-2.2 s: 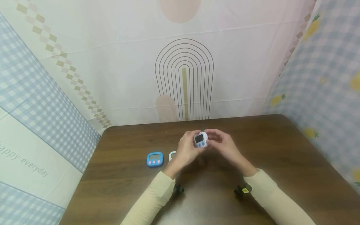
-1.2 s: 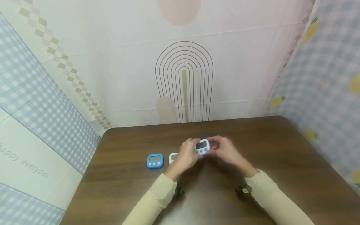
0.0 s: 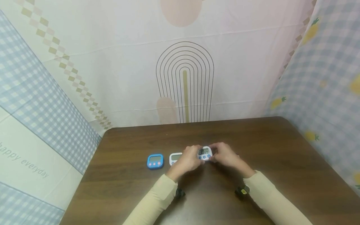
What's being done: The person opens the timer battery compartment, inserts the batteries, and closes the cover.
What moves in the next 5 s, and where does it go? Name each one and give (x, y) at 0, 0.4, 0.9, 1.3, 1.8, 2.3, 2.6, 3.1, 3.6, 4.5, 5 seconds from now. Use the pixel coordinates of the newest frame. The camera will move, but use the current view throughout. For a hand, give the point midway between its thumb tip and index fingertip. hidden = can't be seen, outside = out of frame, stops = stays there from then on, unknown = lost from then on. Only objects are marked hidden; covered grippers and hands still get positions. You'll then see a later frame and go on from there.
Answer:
white digital timer: (175, 158) (175, 158) (175, 158) (175, 158) (175, 158) (175, 158) (175, 158) (184, 160) (185, 159) (192, 152) (196, 147)
left hand: (204, 155) (205, 156) (205, 159) (205, 160) (202, 155) (194, 156) (191, 157) (187, 163) (187, 161) (196, 151) (200, 145)
right hand: (210, 154) (210, 156) (210, 155) (211, 155) (211, 150) (209, 145) stops

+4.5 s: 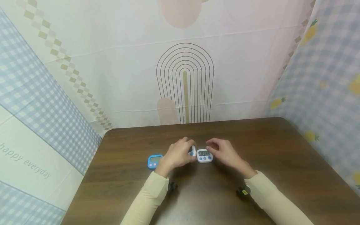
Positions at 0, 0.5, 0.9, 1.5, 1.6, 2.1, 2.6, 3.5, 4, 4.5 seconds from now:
white digital timer: (192, 151) (195, 147) (198, 144) (201, 143) (201, 142) (203, 141) stops
left hand: (197, 152) (200, 146) (203, 143) (205, 142) (205, 142) (205, 142) (206, 141) (203, 138) stops

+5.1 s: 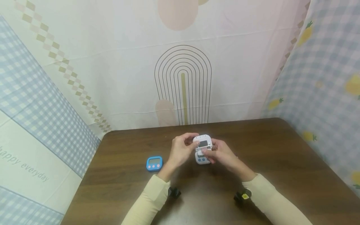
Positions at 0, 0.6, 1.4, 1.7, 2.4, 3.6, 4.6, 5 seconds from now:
white battery cover: hidden (201, 151) (204, 150) (205, 151) (207, 157) (203, 167) (203, 174) (203, 174)

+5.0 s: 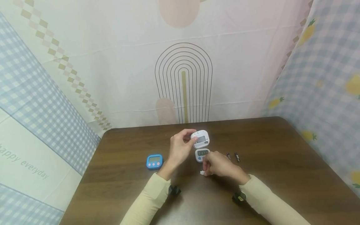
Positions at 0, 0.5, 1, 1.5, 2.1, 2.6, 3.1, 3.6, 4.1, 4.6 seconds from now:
right hand: (206, 172) (206, 172) (205, 172) (209, 166) (214, 161) (220, 157) (225, 155) stops

